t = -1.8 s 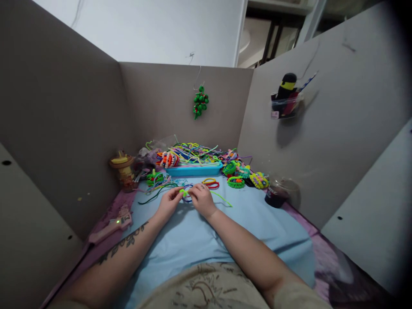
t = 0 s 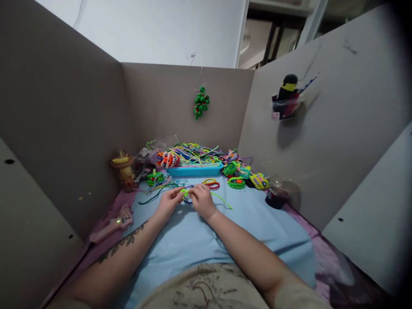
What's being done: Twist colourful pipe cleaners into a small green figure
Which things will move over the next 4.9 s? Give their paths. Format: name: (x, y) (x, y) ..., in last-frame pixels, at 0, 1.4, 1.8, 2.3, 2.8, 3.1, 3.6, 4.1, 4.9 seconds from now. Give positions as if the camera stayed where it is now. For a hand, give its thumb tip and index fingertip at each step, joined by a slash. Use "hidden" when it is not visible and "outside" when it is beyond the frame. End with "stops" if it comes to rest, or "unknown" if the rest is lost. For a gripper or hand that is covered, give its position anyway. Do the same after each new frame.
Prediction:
left hand: (185, 193)/(185, 188) (186, 194)/(181, 192) (186, 195)/(182, 192) (183, 193)/(178, 190) (184, 192)/(181, 188) (186, 195)/(185, 191) (184, 193)/(182, 188) (184, 193)/(180, 189) (180, 189)/(177, 186)

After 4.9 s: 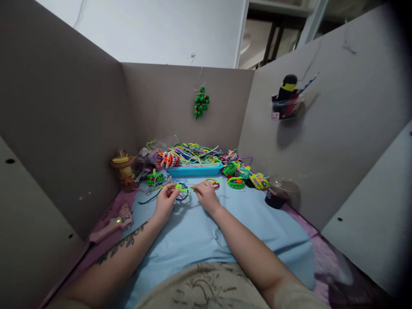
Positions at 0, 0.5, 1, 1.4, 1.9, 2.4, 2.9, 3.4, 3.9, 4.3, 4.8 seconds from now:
lime green and blue pipe cleaner figure: (179, 188) (179, 188) (181, 189) (182, 189) (184, 192) (188, 194) (185, 192) (179, 188) (169, 184) (178, 187) (185, 191)
left hand: (180, 189)/(177, 186) (179, 189)/(176, 186) (181, 191)/(179, 187) (182, 191)/(179, 187) (184, 193)/(180, 189) (188, 197)/(185, 193) (186, 194)/(181, 190) (180, 190)/(174, 188) (171, 185)/(165, 184) (180, 189)/(174, 187) (187, 194)/(181, 192)
right hand: (195, 190)/(191, 189) (205, 184)/(201, 186) (201, 187)/(198, 185) (200, 184)/(199, 183) (198, 186)/(198, 187) (200, 184)/(201, 186) (192, 193)/(194, 193) (185, 200)/(189, 206) (183, 225)/(186, 225) (186, 200)/(185, 202) (191, 193)/(189, 193)

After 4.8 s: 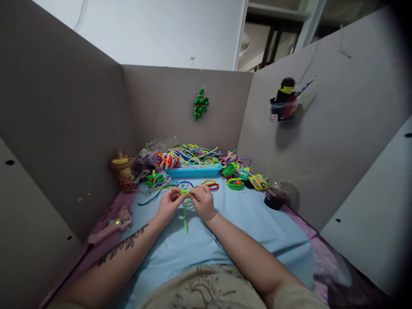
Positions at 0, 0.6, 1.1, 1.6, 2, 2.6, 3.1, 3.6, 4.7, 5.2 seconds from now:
lime green and blue pipe cleaner figure: (184, 192) (185, 193) (184, 193) (184, 194) (184, 195) (184, 195) (180, 191) (172, 188) (180, 192) (185, 196)
left hand: (186, 196)/(181, 193) (187, 196)/(181, 193) (186, 197)/(181, 194) (186, 197)/(181, 194) (187, 198)/(182, 196) (186, 198)/(184, 193) (182, 193)/(178, 190) (176, 190)/(171, 187) (182, 194)/(179, 190) (186, 198)/(185, 194)

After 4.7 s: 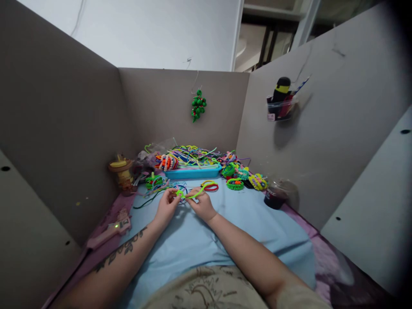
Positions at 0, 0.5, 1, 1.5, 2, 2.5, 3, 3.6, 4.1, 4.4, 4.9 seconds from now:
lime green and blue pipe cleaner figure: (180, 194) (185, 198) (186, 197) (185, 195) (183, 194) (181, 193) (185, 195) (186, 196) (184, 194) (180, 191) (173, 188)
left hand: (182, 196)/(178, 192) (186, 199)/(184, 196) (184, 200)/(183, 192) (185, 199)/(180, 195) (184, 197)/(180, 196) (182, 195)/(177, 194) (187, 199)/(182, 198) (186, 200)/(182, 199) (184, 199)/(180, 198) (180, 195)/(175, 194) (175, 191)/(169, 191)
right hand: (187, 198)/(185, 197) (190, 194)/(189, 194) (191, 193)/(190, 195) (189, 192)/(188, 194) (189, 192)/(191, 196) (202, 187)/(200, 187) (199, 186)/(199, 186) (191, 196)/(192, 198) (184, 205)/(186, 199) (185, 202)/(184, 193) (182, 216)/(177, 218)

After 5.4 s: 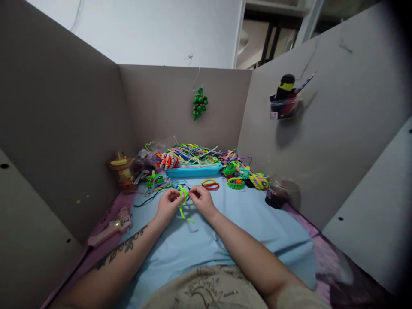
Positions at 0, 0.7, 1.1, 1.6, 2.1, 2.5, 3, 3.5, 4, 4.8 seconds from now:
left hand: (184, 197)/(179, 195) (187, 198)/(181, 197) (187, 199)/(182, 198) (185, 196)/(180, 195) (183, 195)/(177, 194) (185, 196)/(176, 196) (185, 196)/(176, 194) (187, 199)/(180, 194) (186, 198)/(182, 190) (188, 197)/(185, 189)
right hand: (190, 194)/(189, 195) (188, 194)/(189, 194) (189, 196)/(190, 198) (190, 195)/(189, 194) (184, 204)/(183, 204) (191, 194)/(190, 194) stops

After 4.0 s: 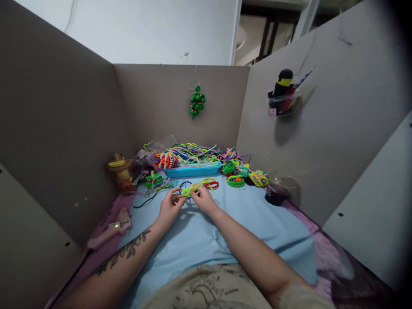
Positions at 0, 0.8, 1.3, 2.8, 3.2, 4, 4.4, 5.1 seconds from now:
lime green and blue pipe cleaner figure: (186, 192) (186, 193) (187, 193) (211, 180) (207, 174) (208, 174) (202, 183) (190, 191)
left hand: (185, 198)/(181, 190) (187, 197)/(184, 189) (187, 196)/(186, 194) (196, 199)/(195, 197) (194, 195)/(193, 195) (205, 197)/(204, 195) (201, 183)/(199, 180) (190, 188)/(190, 184)
right hand: (190, 191)/(190, 193) (190, 193)/(189, 194) (189, 193)/(188, 194) (215, 177)/(215, 180) (213, 174)/(211, 176) (213, 174)/(211, 175) (207, 181)/(205, 183) (194, 187)/(192, 189)

